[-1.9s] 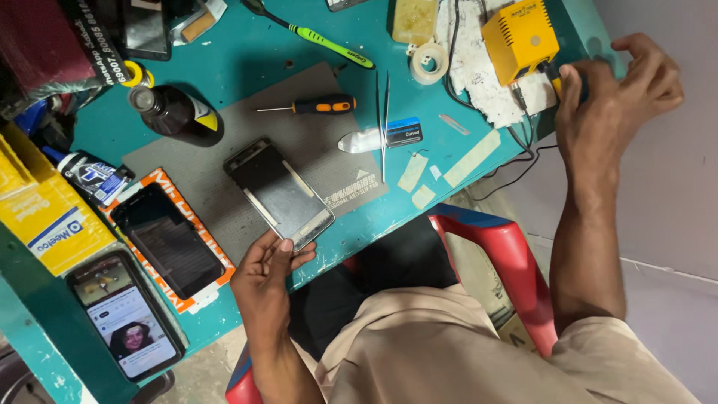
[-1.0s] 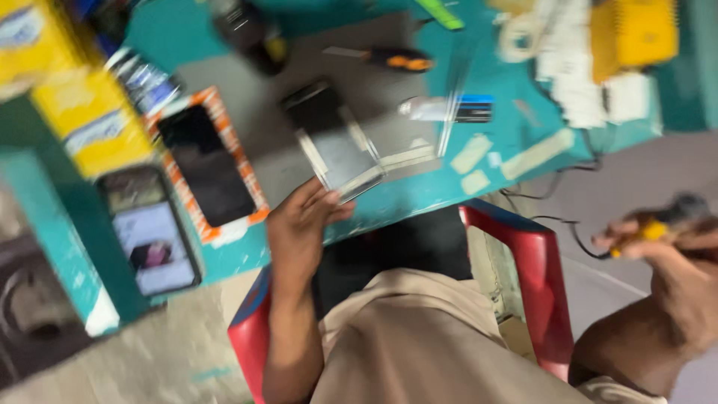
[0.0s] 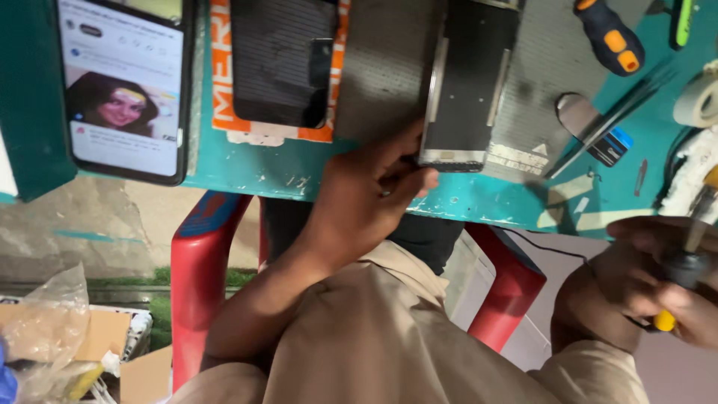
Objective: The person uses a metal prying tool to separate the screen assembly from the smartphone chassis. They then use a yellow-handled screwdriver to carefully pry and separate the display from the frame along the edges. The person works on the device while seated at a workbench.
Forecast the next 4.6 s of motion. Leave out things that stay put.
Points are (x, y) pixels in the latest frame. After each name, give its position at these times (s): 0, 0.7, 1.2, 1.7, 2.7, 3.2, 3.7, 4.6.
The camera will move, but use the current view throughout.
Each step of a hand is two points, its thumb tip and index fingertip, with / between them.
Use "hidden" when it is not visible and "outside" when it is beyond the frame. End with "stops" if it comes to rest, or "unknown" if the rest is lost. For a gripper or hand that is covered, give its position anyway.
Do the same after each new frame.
smartphone chassis without screen: (469, 79) (496, 87) (496, 87) (496, 87) (547, 92) (535, 90) (583, 92) (575, 85)
yellow-handled soldering iron: (683, 269) (668, 279) (702, 304) (633, 246) (600, 234) (571, 239) (582, 244) (548, 230)
left hand: (431, 178)/(427, 113) (608, 288)/(680, 276) (619, 295)/(685, 286) (555, 318)/(609, 309) (519, 138)/(497, 111) (474, 140)/(488, 97) (501, 132)/(512, 96) (522, 121)/(521, 84)
right hand: (686, 244)/(672, 217) (674, 292)/(672, 278) (613, 325)/(619, 306) (633, 280)/(643, 246) (594, 248)/(610, 221) (562, 249)/(581, 227) (584, 266)/(604, 237) (538, 223)/(557, 216)

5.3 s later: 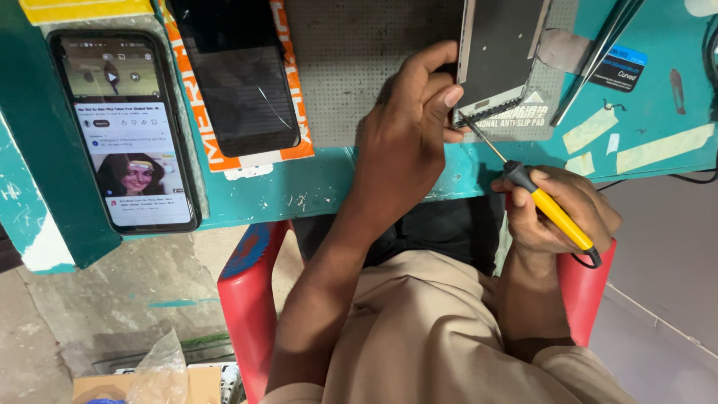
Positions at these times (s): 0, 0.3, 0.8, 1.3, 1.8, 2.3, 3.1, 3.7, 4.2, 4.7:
smartphone chassis without screen: (501, 40) (501, 41) (499, 43) (496, 45) (489, 45) (480, 47) (484, 52) (486, 53) (481, 55) (480, 53)
yellow-handled soldering iron: (532, 189) (533, 187) (538, 186) (535, 187) (546, 188) (546, 190) (535, 188) (533, 188) (538, 184) (543, 183)
left hand: (454, 85)/(457, 50) (454, 86)/(455, 50) (455, 91)/(451, 59) (452, 94)/(446, 64) (453, 93)/(446, 63) (449, 91)/(438, 68) (449, 96)/(439, 71) (445, 99)/(440, 70) (446, 99)/(438, 78) (445, 100)/(437, 80)
right hand: (518, 184)/(541, 172) (518, 181)/(541, 169) (522, 183)/(546, 170) (519, 185)/(543, 170) (536, 193)/(548, 174) (536, 198)/(545, 177) (522, 194)/(540, 174) (516, 183)/(537, 167) (526, 188)/(541, 167) (528, 191)/(542, 167)

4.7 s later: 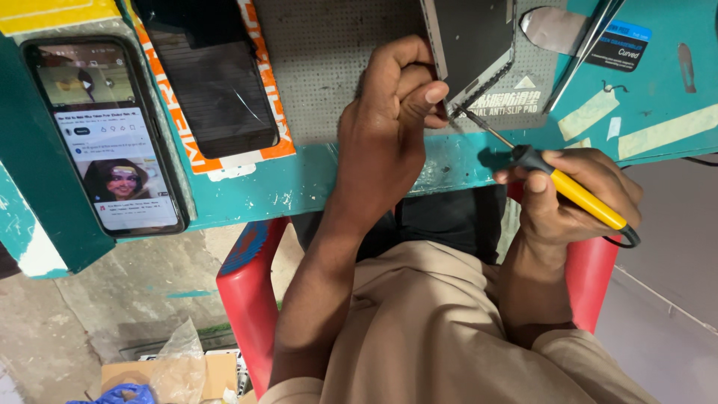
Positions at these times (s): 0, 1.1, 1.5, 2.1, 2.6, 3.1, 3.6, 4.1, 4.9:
smartphone chassis without screen: (471, 30) (495, 54) (464, 56) (474, 59) (483, 61) (486, 67) (436, 82) (464, 99) (409, 157)
yellow-handled soldering iron: (549, 169) (549, 190) (568, 186) (605, 152) (609, 142) (611, 159) (612, 212) (622, 206) (518, 198)
left hand: (439, 83)/(430, 62) (450, 139)/(445, 103) (481, 185)/(460, 137) (529, 163)/(506, 126) (532, 159)/(509, 118) (498, 176)/(490, 133) (398, 189)/(395, 146) (371, 153)/(391, 119) (373, 117)/(401, 83)
right hand: (531, 178)/(549, 152) (504, 188)/(517, 202) (529, 175)/(552, 194) (563, 157)/(597, 170) (568, 155)/(606, 166) (571, 177)/(621, 168) (635, 260)/(623, 200) (638, 248)/(643, 190) (493, 200)/(532, 172)

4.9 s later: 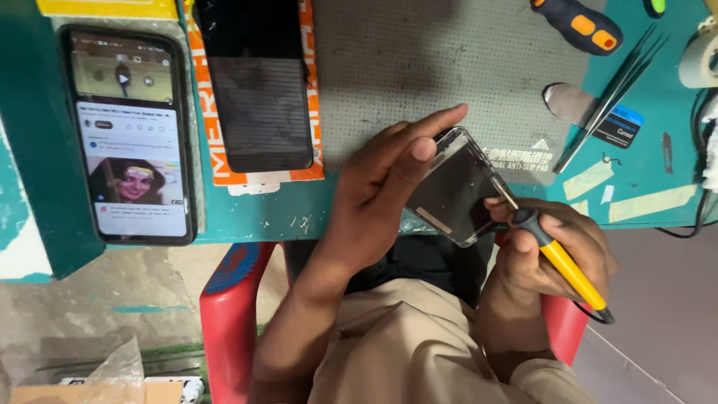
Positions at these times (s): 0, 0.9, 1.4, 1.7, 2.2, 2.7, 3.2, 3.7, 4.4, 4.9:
smartphone chassis without screen: (454, 189) (441, 192) stops

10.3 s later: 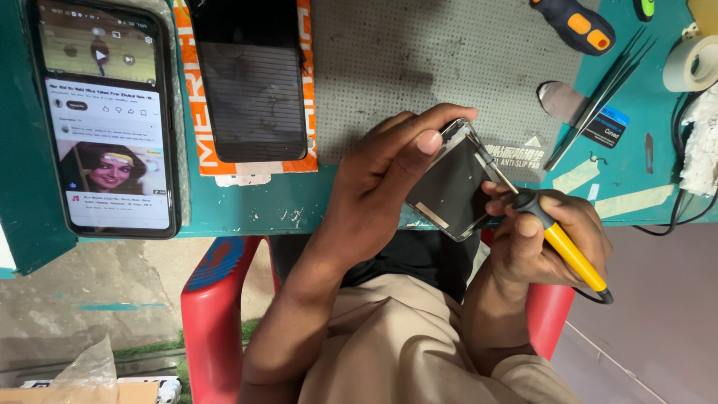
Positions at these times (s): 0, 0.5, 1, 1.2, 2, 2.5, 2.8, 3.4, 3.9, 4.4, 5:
smartphone chassis without screen: (453, 182) (453, 182) (452, 182) (453, 182) (452, 182) (453, 181) (453, 181) (452, 179) (467, 190) (463, 183) (454, 182)
yellow-handled soldering iron: (546, 221) (545, 220) (546, 221) (545, 221) (550, 223) (548, 222) (547, 221) (574, 225) (584, 231) (568, 239) (562, 237)
left hand: (433, 140)/(461, 122) (435, 139)/(461, 123) (434, 140)/(460, 124) (434, 139)/(460, 124) (434, 138)/(461, 123) (434, 138)/(461, 123) (434, 141)/(461, 121) (422, 134)/(460, 122) (432, 134)/(480, 126) (429, 123)/(479, 131) (429, 127)/(472, 143)
right hand: (532, 225)/(548, 203) (532, 224)/(550, 203) (532, 224)/(551, 205) (534, 222)/(550, 203) (535, 228)/(557, 205) (533, 229)/(556, 204) (533, 226)/(551, 205) (565, 242)/(586, 212) (562, 240)/(581, 204) (540, 241)/(577, 212) (536, 237)/(577, 215)

